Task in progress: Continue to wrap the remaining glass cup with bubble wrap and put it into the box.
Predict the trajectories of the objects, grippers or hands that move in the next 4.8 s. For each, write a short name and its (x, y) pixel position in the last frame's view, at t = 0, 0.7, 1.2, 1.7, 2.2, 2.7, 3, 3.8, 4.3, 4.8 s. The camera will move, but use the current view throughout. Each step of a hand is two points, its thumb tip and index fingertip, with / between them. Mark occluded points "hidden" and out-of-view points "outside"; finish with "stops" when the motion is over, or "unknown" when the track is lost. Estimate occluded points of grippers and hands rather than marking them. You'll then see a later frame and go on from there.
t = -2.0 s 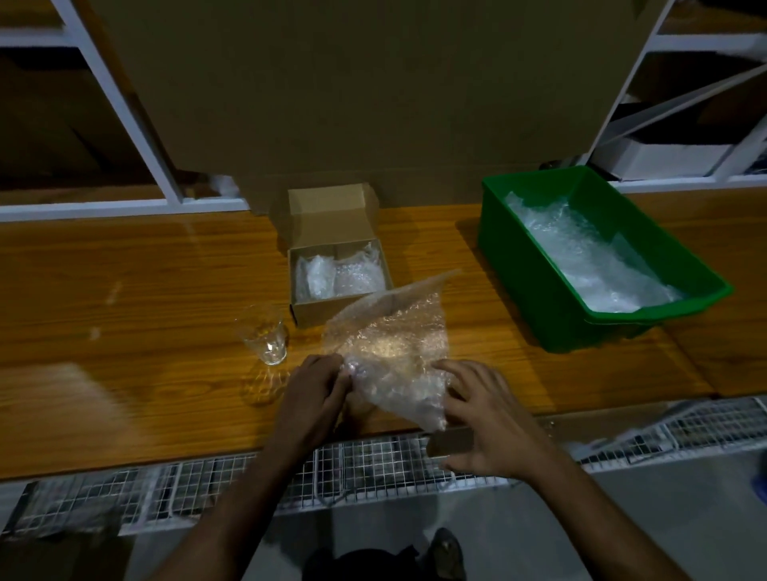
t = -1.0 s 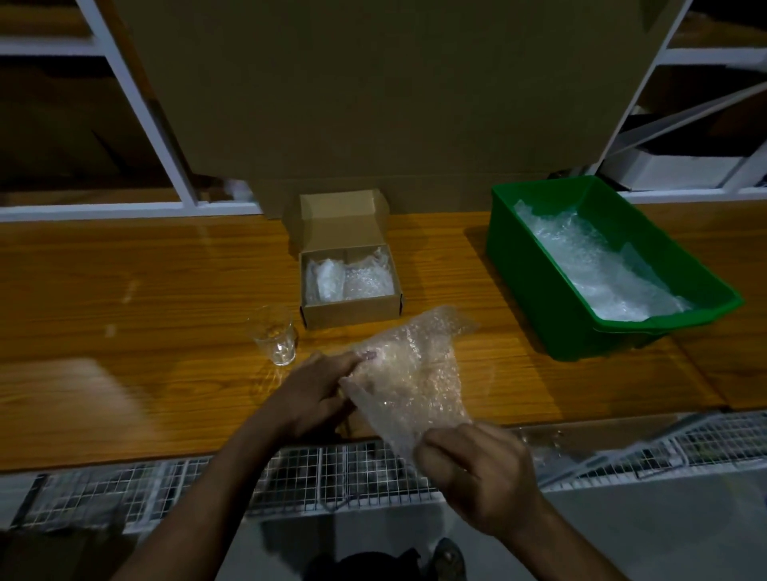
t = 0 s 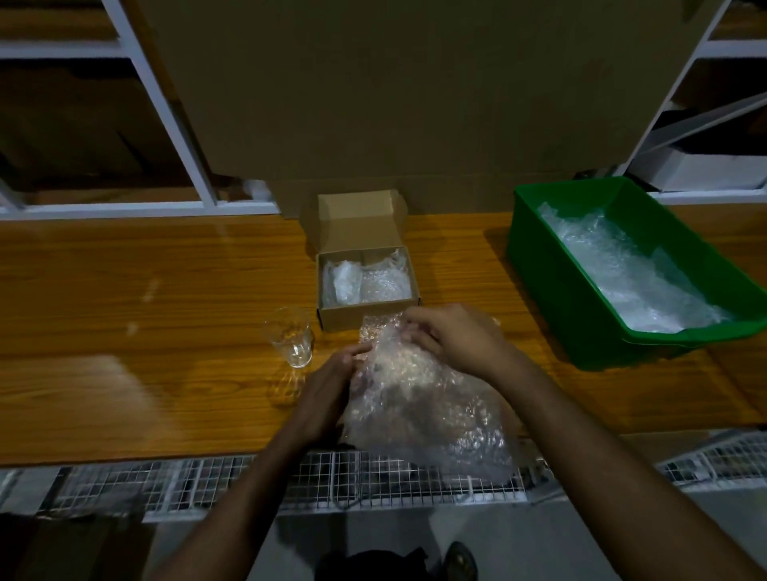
bubble wrap sheet: (425, 401) (419, 394) (415, 380) (405, 378) (421, 375) (423, 383) (426, 372) (440, 386) stops
left hand: (357, 357)/(375, 349) (385, 389)/(380, 351) (359, 373)/(375, 362) (364, 393)/(357, 366) (371, 444)/(386, 400) (349, 382)/(360, 394) (362, 352)/(361, 350) (387, 431)/(394, 392) (387, 393)/(389, 397) (394, 384)/(394, 361)
right hand: (407, 332)/(409, 330) (456, 377)/(469, 348) (471, 329)/(477, 325) (440, 363)/(449, 332) (441, 445)/(439, 390) (482, 395)/(477, 390) (479, 375)/(487, 379) (481, 440)/(473, 408) (504, 388)/(497, 390) (496, 391)/(488, 377)

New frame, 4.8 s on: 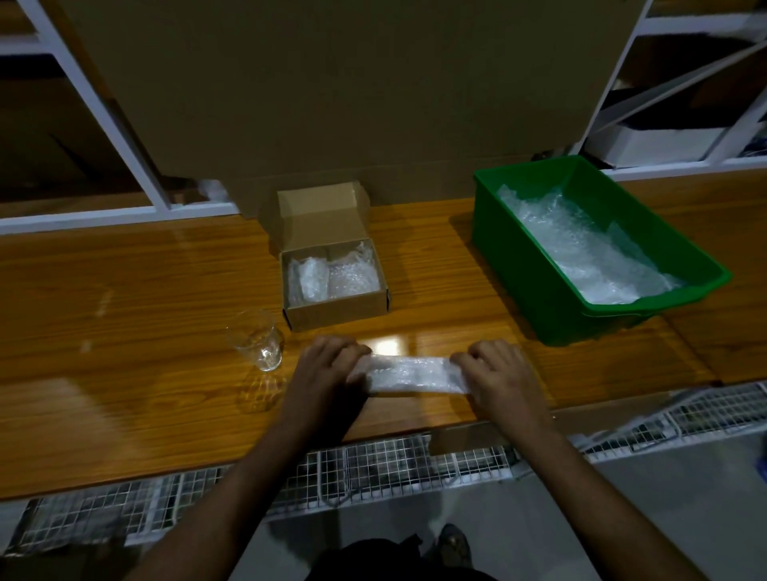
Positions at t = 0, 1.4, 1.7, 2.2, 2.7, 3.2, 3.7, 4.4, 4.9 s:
bubble wrap sheet: (412, 374) (410, 364) (426, 364) (439, 364) (391, 388) (385, 402) (386, 402) (417, 383) (407, 373)
left hand: (366, 379)/(365, 355) (351, 361)/(333, 353) (388, 377)/(391, 362) (430, 378)/(439, 336) (416, 354)/(394, 331) (403, 340)/(390, 333) (403, 337)/(383, 321) (410, 354)/(427, 355) (413, 364)/(413, 345)
right hand: (468, 375)/(459, 362) (467, 359)/(464, 351) (470, 361)/(470, 359) (449, 348)/(454, 343) (422, 336)/(412, 320) (407, 324)/(408, 310) (394, 330)/(392, 311) (415, 301)/(424, 273) (413, 298)/(417, 282)

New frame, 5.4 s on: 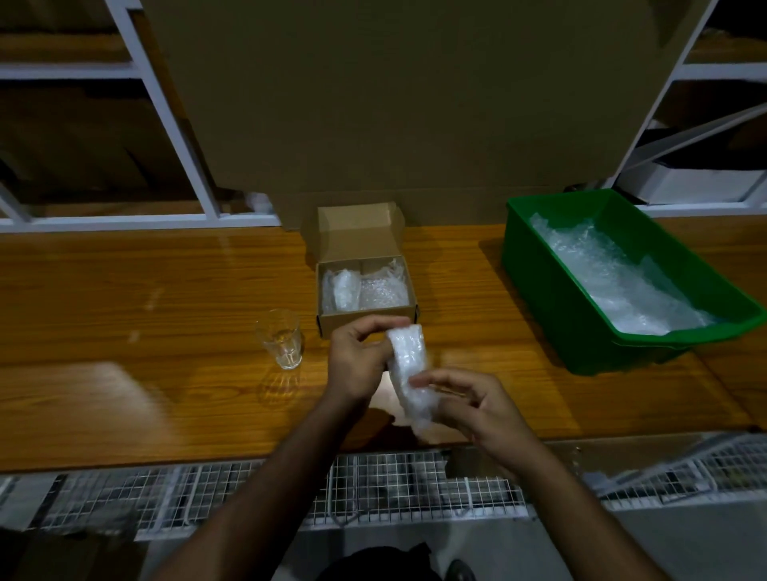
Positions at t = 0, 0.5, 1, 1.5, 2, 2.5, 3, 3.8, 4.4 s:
bubble wrap sheet: (411, 371) (422, 359) (407, 370) (383, 366) (307, 344) (278, 321) (287, 341) (288, 341) (292, 335)
left hand: (400, 342)/(407, 325) (401, 349)/(410, 340) (402, 369)/(400, 344) (380, 367)/(375, 354) (300, 349)/(294, 339) (291, 351)/(267, 306) (293, 355)/(274, 314) (291, 353)/(269, 311) (297, 356)/(278, 314)
right hand: (425, 404)/(411, 383) (428, 384)/(441, 369) (414, 372)/(408, 331) (402, 361)/(384, 364) (306, 349)/(302, 327) (279, 312)/(258, 307) (269, 329)/(271, 321) (286, 354)/(288, 340) (298, 352)/(294, 347)

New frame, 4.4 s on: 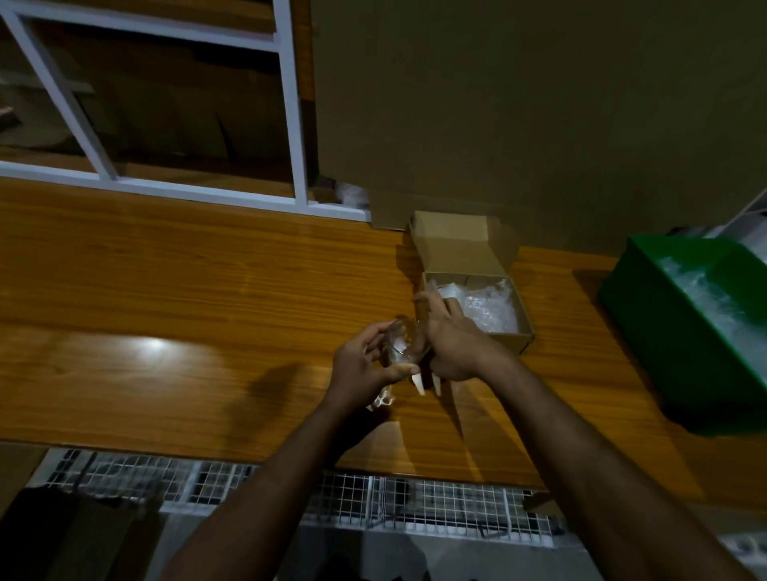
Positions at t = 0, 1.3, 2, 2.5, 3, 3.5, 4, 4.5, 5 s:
clear glass cup: (404, 344) (423, 349) stops
bubble wrap sheet: (401, 347) (424, 354) stops
bubble wrap sheet: hidden (711, 342) outside (567, 416) (532, 431) (545, 437) (574, 434) (558, 416) (558, 430)
left hand: (415, 373)/(398, 325) (586, 394)/(583, 356) (617, 383)/(587, 348) (539, 400)/(525, 385) (470, 414)/(486, 407) (482, 433)/(498, 405) (529, 433)/(525, 427) (511, 386)/(505, 395) (512, 409)/(496, 368)
right hand: (420, 369)/(413, 363) (706, 363)/(719, 350) outside (583, 395)/(595, 377) (572, 488)/(558, 437) (589, 501)/(576, 475) (621, 495)/(608, 482) (624, 445)/(624, 441) (626, 454)/(634, 480)

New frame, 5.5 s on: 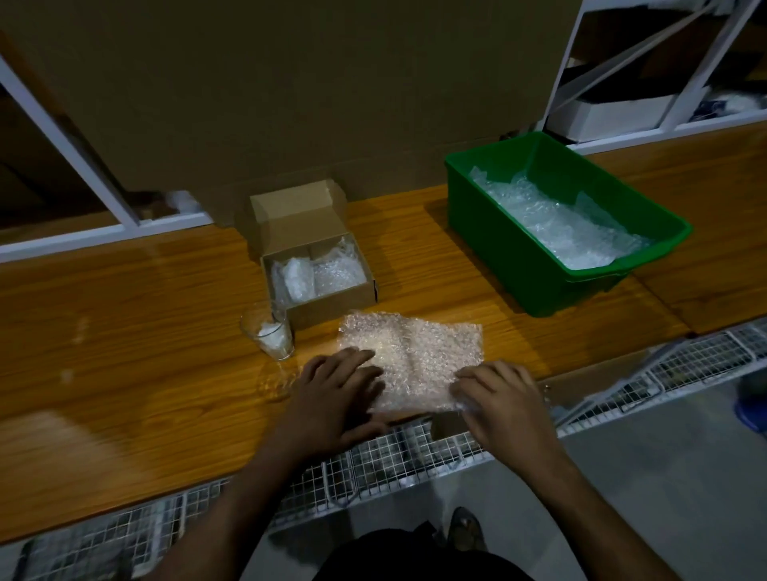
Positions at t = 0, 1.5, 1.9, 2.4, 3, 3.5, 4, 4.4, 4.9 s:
bubble wrap sheet: (411, 362) (420, 359) (400, 325) (402, 344) (399, 353) (394, 354) (397, 350) (383, 363) (335, 354)
left hand: (388, 423)/(379, 369) (340, 315)/(356, 310) (363, 330)/(348, 306) (372, 336)/(378, 334) (362, 337)/(372, 320) (373, 342)/(372, 335) (361, 358)/(364, 340) (336, 352)/(352, 362) (333, 365)/(323, 341)
right hand: (463, 414)/(453, 394) (460, 340)/(454, 341) (485, 294)/(416, 304) (409, 334)/(402, 321) (421, 340)/(413, 339) (420, 331)/(402, 309) (415, 353)/(406, 335) (416, 329)/(400, 352) (343, 371)/(332, 347)

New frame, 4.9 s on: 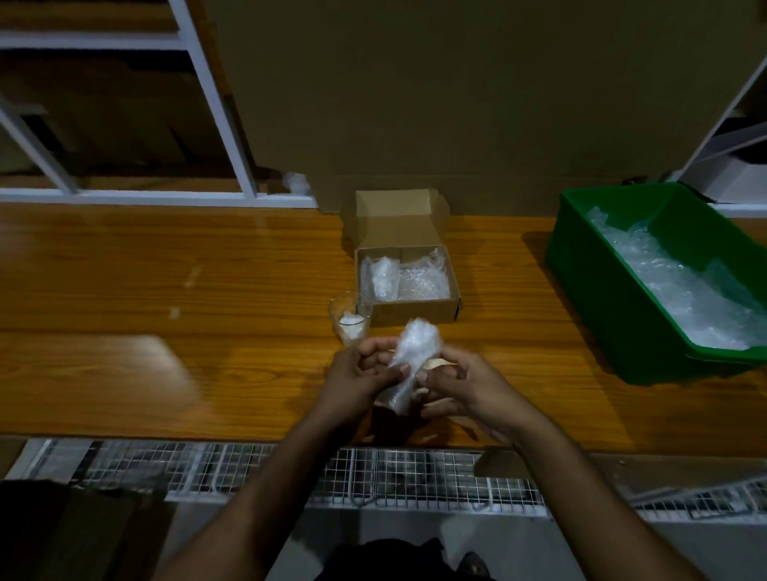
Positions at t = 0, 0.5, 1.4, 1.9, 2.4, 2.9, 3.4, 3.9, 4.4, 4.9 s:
clear glass cup: (350, 320) (350, 320) (347, 325) (350, 318) (376, 333) (432, 246) (422, 273) (432, 273) stops
bubble wrap sheet: (410, 362) (375, 368) (346, 321) (351, 314) (375, 317) (435, 235) (432, 252) (429, 267) stops
small bubble wrap piece: hidden hidden hidden hidden hidden hidden hidden hidden (609, 232) (616, 185)
left hand: (406, 371)/(401, 345) (363, 367)/(366, 359) (360, 342)/(344, 301) (361, 342)/(344, 300) (382, 336)/(368, 302) (380, 294)/(363, 268) (377, 304)/(362, 280) (378, 297)/(362, 274) (400, 318)/(392, 292) (454, 302)/(456, 285)
right hand: (417, 381)/(409, 354) (388, 360)/(374, 352) (352, 310)/(337, 305) (352, 313)/(363, 288) (376, 351)/(386, 299) (426, 250)/(448, 223) (418, 278)/(432, 262) (649, 233)/(651, 228) (603, 239)/(598, 231) (640, 160)/(633, 162)

